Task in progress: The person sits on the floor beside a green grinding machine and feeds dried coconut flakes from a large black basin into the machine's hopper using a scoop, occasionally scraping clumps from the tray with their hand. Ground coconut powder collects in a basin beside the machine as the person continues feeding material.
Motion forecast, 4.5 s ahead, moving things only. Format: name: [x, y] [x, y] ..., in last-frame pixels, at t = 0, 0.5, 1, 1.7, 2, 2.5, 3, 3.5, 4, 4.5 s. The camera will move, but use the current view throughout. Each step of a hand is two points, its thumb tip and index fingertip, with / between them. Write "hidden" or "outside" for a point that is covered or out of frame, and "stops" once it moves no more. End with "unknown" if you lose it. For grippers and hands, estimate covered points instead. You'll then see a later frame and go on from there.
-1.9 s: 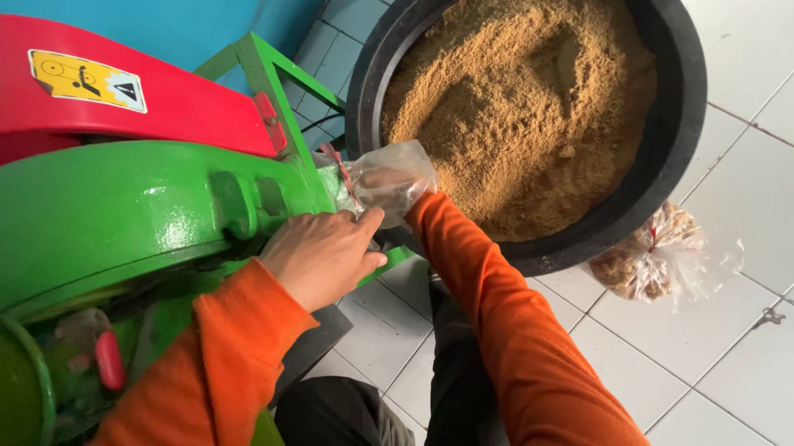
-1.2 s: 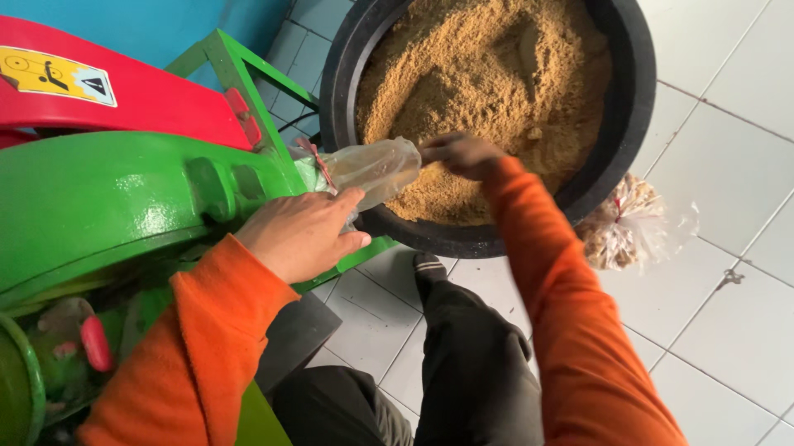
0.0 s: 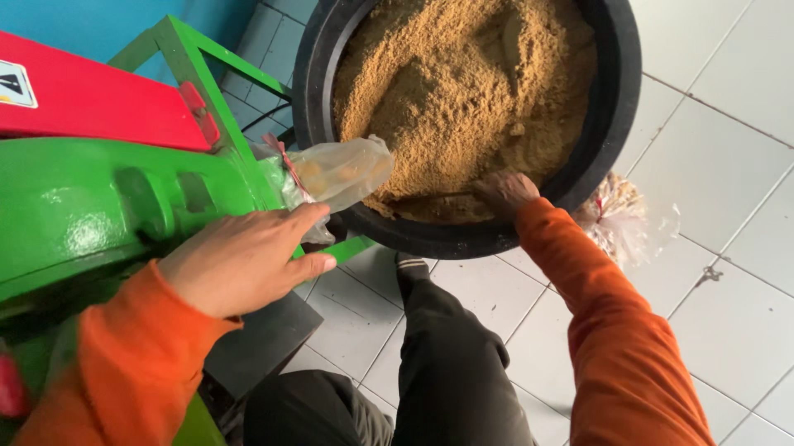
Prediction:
wooden spatula: [437, 195] [410, 133] [442, 83] [481, 144] [476, 135] [509, 9] [468, 90] [497, 60] [573, 240] outside
left hand: [327, 262]/[320, 207] [327, 264]/[319, 208] [326, 262]/[320, 208] [315, 234]/[304, 191] [311, 215]/[299, 180] [371, 60]/[400, 78] [400, 70]/[440, 95] [389, 87]/[452, 79] outside/[414, 363] outside
right hand: [474, 199]/[469, 188] [447, 150]/[443, 140] [460, 108]/[464, 111] [503, 183]/[509, 180] [499, 191]/[511, 181] [507, 154]/[518, 112] [482, 166]/[498, 120] [515, 150]/[518, 127] [688, 423]/[659, 353] outside

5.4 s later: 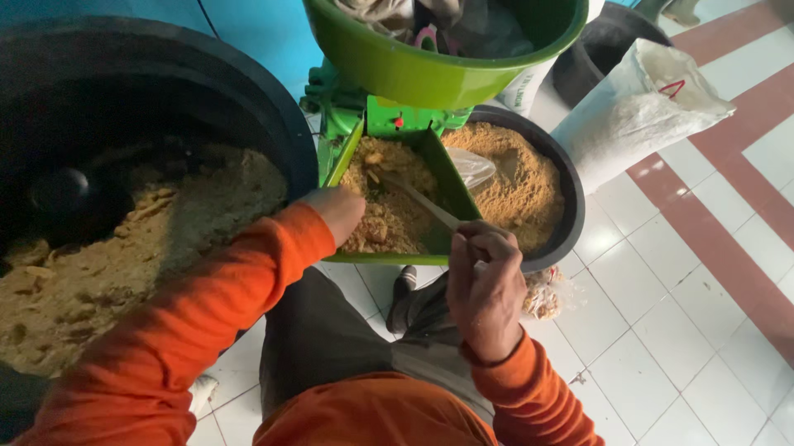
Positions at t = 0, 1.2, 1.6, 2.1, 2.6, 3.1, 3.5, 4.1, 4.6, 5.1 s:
wooden spatula: [433, 208] [428, 209] [422, 203] [417, 201] [465, 209] [446, 200] [465, 209] [472, 208] [409, 200] [470, 223]
left hand: [346, 216]/[345, 219] [345, 219]/[341, 224] [346, 215]/[337, 224] [352, 203]/[344, 210] [370, 194]/[371, 197] [367, 190]/[361, 188] [365, 174]/[365, 166] [369, 156]/[385, 136] [355, 194]/[367, 174] [377, 246]/[389, 241]
right hand: [447, 228]/[470, 227] [432, 233]/[453, 236] [427, 232]/[446, 231] [415, 231]/[426, 224] [480, 234]/[498, 231] [455, 229]/[471, 225] [472, 224]/[491, 226] [491, 231]/[509, 233] [414, 248]/[423, 239] [517, 258]/[541, 252]

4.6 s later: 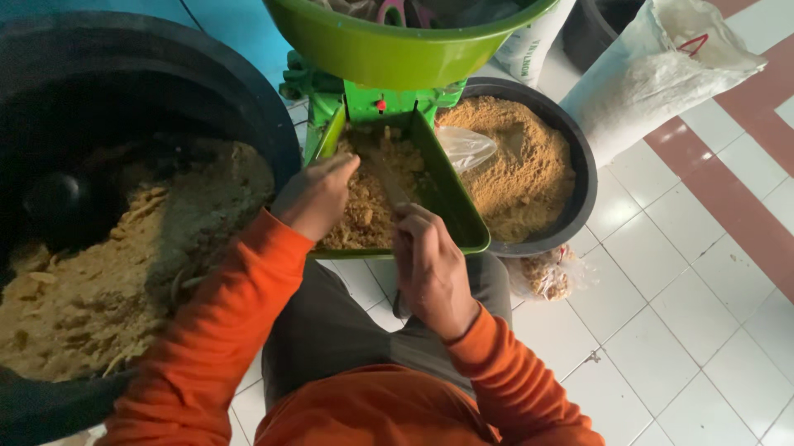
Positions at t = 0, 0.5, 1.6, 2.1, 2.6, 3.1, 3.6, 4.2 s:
wooden spatula: [393, 190] [461, 212] [424, 187] [444, 190] [428, 175] [391, 193] [402, 187] [400, 187]
left hand: [344, 183]/[355, 160] [371, 237]/[383, 231] [348, 180]/[352, 180] [359, 161]/[359, 162] [319, 220]/[330, 218] [347, 217]/[349, 204] [359, 219]/[352, 202] [339, 218]/[337, 220]
right hand: [403, 241]/[410, 231] [514, 248]/[539, 242] [433, 226]/[445, 220] [464, 232]/[477, 227] [440, 216]/[450, 207] [410, 234]/[427, 231] [417, 225]/[432, 220] [417, 231]/[430, 225]

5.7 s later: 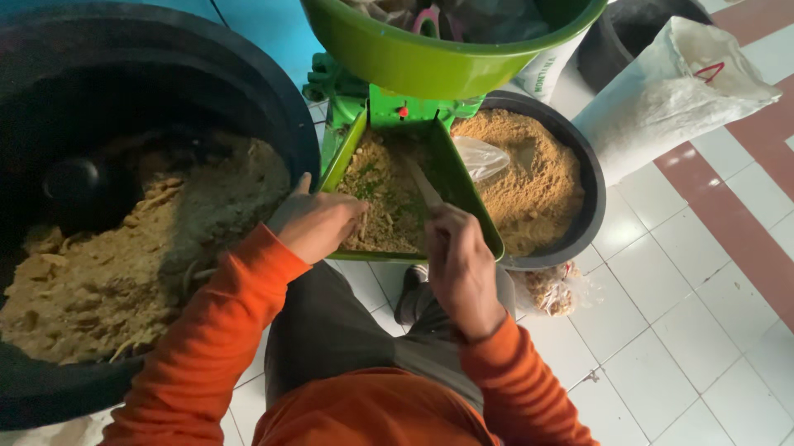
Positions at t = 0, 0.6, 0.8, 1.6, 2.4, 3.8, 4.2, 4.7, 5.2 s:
wooden spatula: [428, 192] [556, 206] [567, 226] [578, 235] [533, 220] [281, 77] [286, 77] [310, 89] [343, 85]
left hand: [352, 226]/[361, 209] [425, 252]/[455, 249] [409, 182]/[397, 179] [377, 191]/[377, 177] [432, 236]/[450, 186] [331, 117]/[322, 99] [330, 121]/[324, 108] [342, 131]/[335, 118] [351, 136]/[338, 131]
right hand: [436, 233]/[441, 226] [710, 276]/[723, 280] [724, 306]/[728, 307] [737, 318]/[731, 317] [569, 244]/[608, 245] [358, 232]/[330, 218] [372, 232]/[342, 200] [397, 186]/[387, 166] [400, 230]/[383, 199]

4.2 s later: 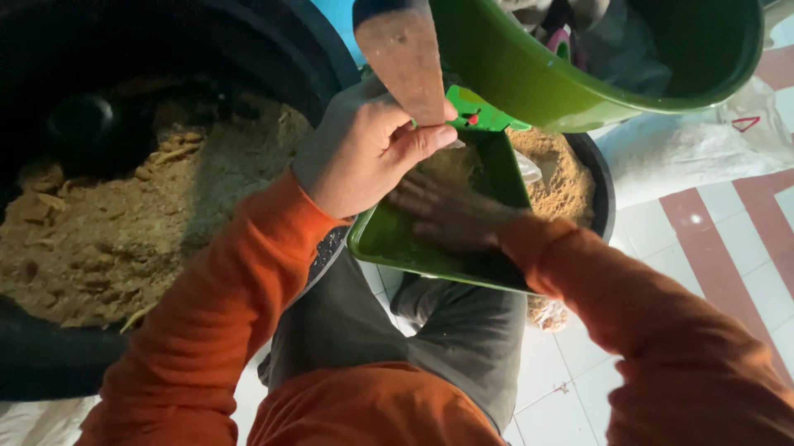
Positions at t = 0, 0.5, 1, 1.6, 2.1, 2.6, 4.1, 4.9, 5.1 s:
wooden spatula: [413, 77] [429, 92] [462, 94] [501, 226] [522, 229] [523, 221] [533, 235] [568, 268] [527, 226]
left hand: [450, 135]/[444, 117] [452, 144]/[447, 128] [457, 150]/[441, 140] [428, 199]/[439, 172] [421, 162]/[426, 155] [411, 151]/[413, 118] [420, 144]/[426, 114] [419, 166]/[427, 144] [420, 164]/[430, 139]
right hand: [417, 234]/[390, 195] [451, 192]/[442, 168] [447, 237]/[433, 201] [525, 264]/[563, 253] [537, 269]/[557, 265] [543, 262]/[576, 263] [541, 264]/[569, 266] [598, 314]/[629, 323] [531, 266]/[554, 269]

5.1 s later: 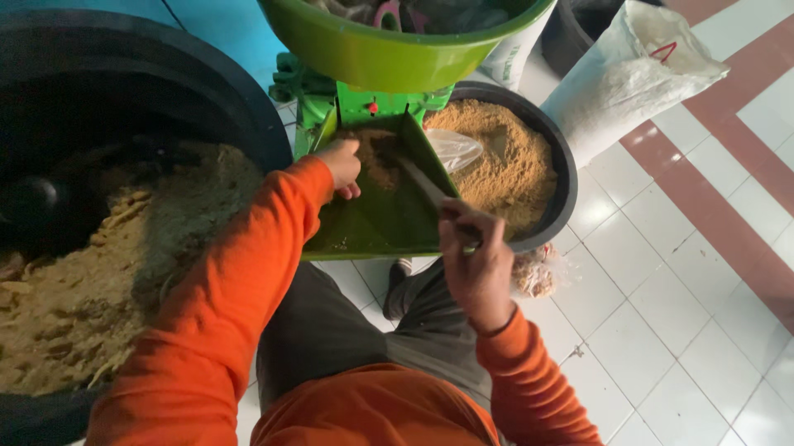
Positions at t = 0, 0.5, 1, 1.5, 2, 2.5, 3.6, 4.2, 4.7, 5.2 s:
wooden spatula: [432, 190] [407, 184] [433, 202] [404, 184] [402, 192] [421, 191] [442, 208] [430, 196] [418, 192] [421, 186]
left hand: [350, 166]/[359, 141] [348, 165]/[355, 152] [350, 165]/[357, 155] [351, 168]/[356, 165] [343, 155]/[348, 136] [348, 171]/[351, 172] [350, 187]/[352, 180] [349, 189]/[353, 181] [349, 193]/[353, 186] [351, 196]/[351, 190]
right hand: [446, 226]/[466, 222] [422, 226]/[443, 217] [454, 230]/[476, 227] [415, 229]/[433, 216] [404, 231]/[418, 221] [427, 232]/[442, 222] [449, 241]/[467, 231] [440, 231]/[458, 227] [420, 226]/[435, 220] [429, 227]/[444, 220]

